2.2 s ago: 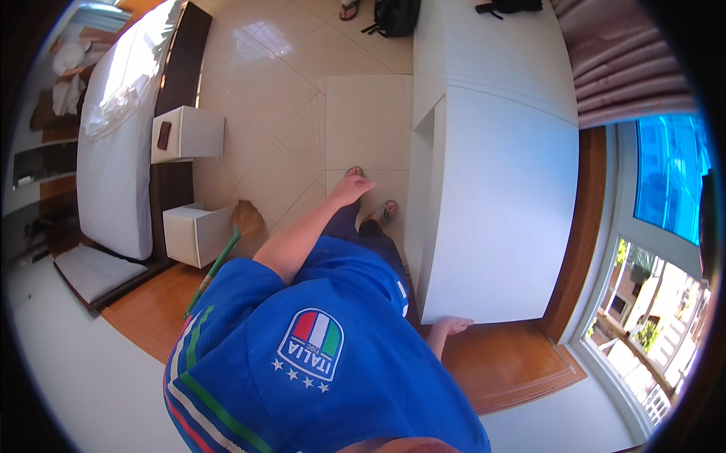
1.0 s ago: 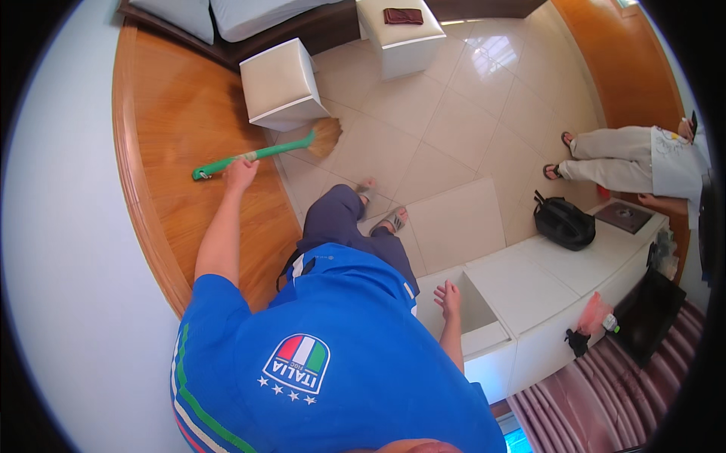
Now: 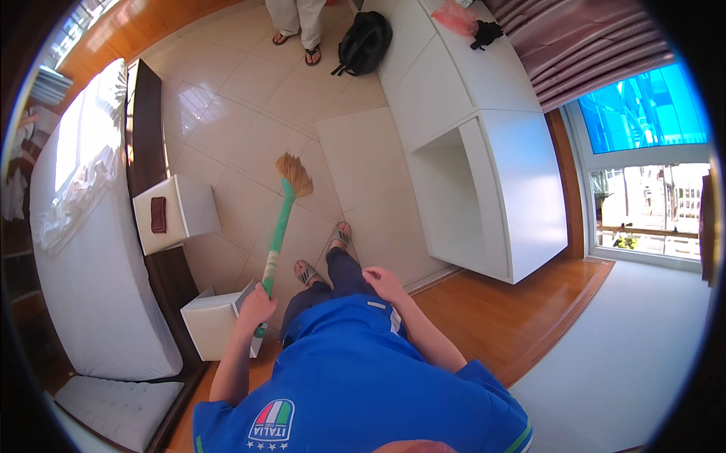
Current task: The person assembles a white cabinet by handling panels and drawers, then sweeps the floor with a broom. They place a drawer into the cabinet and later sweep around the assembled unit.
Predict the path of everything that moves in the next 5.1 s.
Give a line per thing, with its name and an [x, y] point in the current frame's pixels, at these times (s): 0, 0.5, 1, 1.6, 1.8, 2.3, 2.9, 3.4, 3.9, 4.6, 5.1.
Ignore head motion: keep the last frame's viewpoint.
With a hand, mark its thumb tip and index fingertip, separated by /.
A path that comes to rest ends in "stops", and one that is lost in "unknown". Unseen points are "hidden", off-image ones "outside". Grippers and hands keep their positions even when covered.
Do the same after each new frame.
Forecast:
green-handled straw broom: [280, 230] [393, 211] [388, 258] [329, 145] [340, 142] [379, 197] [382, 163] [380, 180] [382, 164] [364, 111] [368, 103]
left hand: [272, 298]/[261, 294] [364, 221]/[354, 228] [215, 221]/[212, 229] [223, 162]/[222, 167] [223, 163]/[223, 167] [230, 170]/[229, 175] [271, 159]/[269, 164] [287, 144]/[283, 148] [271, 154]/[268, 160] [250, 137]/[247, 144] [245, 150]/[243, 158]
right hand: [365, 274]/[364, 269] [382, 230]/[380, 236] [373, 265]/[371, 270] [316, 162]/[318, 163] [334, 170]/[337, 168] [369, 204]/[368, 206] [399, 197]/[397, 194] [385, 198]/[384, 198] [400, 196]/[398, 196] [374, 121]/[370, 123] [373, 111]/[376, 110]

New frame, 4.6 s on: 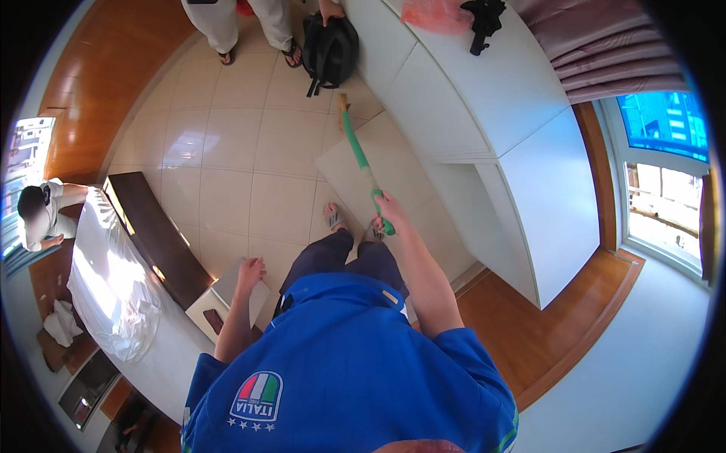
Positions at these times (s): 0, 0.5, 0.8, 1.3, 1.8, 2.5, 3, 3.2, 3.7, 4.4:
green-handled straw broom: [362, 161] [364, 135] [377, 140] [386, 151] [406, 173] [356, 166] [373, 151] [372, 134] [384, 93] [376, 99]
left hand: [262, 259]/[262, 261] [265, 275]/[266, 277] [283, 278]/[283, 280] [308, 214]/[305, 214] [295, 268]/[296, 272] [374, 218]/[367, 196] [375, 164]/[367, 150] [360, 142]/[351, 132] [358, 102]/[351, 94] [353, 113]/[342, 104]
right hand: [378, 199]/[375, 198] [373, 168]/[376, 158] [407, 186]/[405, 179] [396, 185]/[395, 184] [412, 205]/[411, 206] [380, 192]/[372, 197] [390, 140]/[389, 149] [457, 92]/[461, 89] [503, 75]/[510, 74] [519, 62]/[525, 59]

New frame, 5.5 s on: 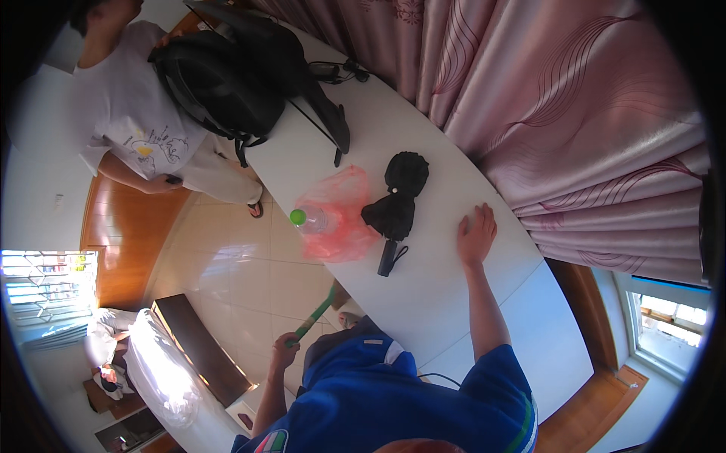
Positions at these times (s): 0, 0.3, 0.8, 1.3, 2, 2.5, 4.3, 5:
right hand: [467, 220]/[478, 208] [468, 217]/[479, 206] [474, 191]/[490, 182] [476, 194]/[488, 186] [473, 194]/[486, 184] [473, 195]/[486, 185] [472, 198]/[485, 186] [454, 265]/[467, 251]

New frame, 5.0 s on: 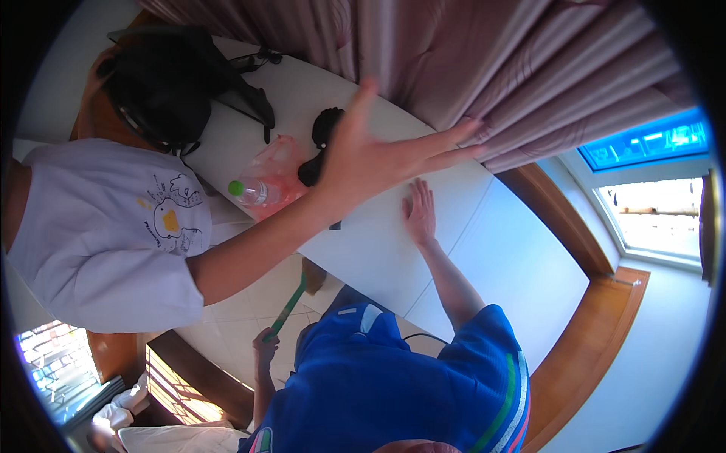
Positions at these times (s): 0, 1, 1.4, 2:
green-handled straw broom: [292, 302] [300, 318] [311, 312] [318, 317]
left hand: [277, 339]/[272, 328] [290, 348]/[286, 337] [300, 345]/[296, 335] [322, 354]/[309, 340]
right hand: [406, 201]/[413, 184] [423, 318]/[430, 305] [451, 289]/[461, 277] [507, 257]/[521, 249]

